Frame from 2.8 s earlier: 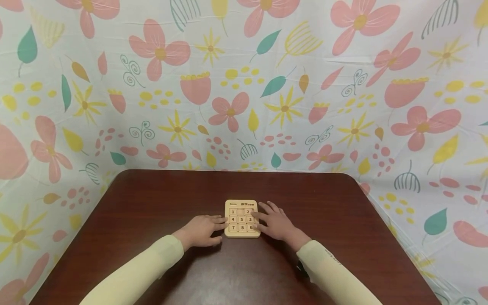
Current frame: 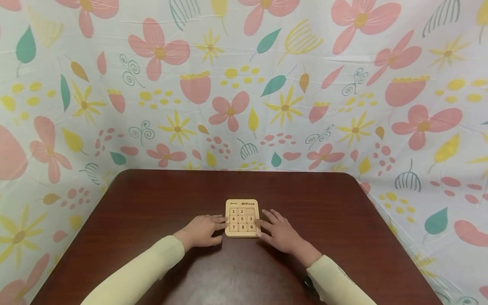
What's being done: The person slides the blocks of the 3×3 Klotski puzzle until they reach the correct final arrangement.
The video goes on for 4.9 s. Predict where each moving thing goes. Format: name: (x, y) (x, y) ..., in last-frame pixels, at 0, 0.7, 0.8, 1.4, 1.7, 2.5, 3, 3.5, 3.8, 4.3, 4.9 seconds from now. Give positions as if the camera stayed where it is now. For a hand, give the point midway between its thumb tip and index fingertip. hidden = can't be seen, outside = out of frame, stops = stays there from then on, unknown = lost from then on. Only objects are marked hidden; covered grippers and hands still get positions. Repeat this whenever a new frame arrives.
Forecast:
right hand: (264, 227) (262, 229) (262, 229) (262, 227) (261, 226) (261, 222) (260, 220) (261, 219) (261, 221) (262, 235) (261, 238)

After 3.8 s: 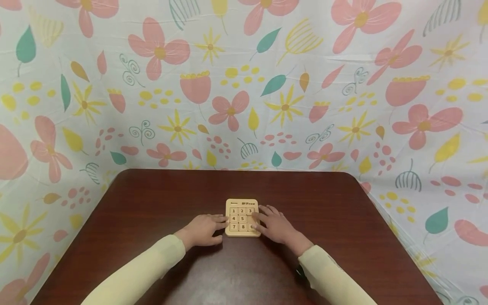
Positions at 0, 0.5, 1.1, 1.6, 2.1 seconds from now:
right hand: (261, 220) (262, 235) (261, 237) (261, 233) (260, 230)

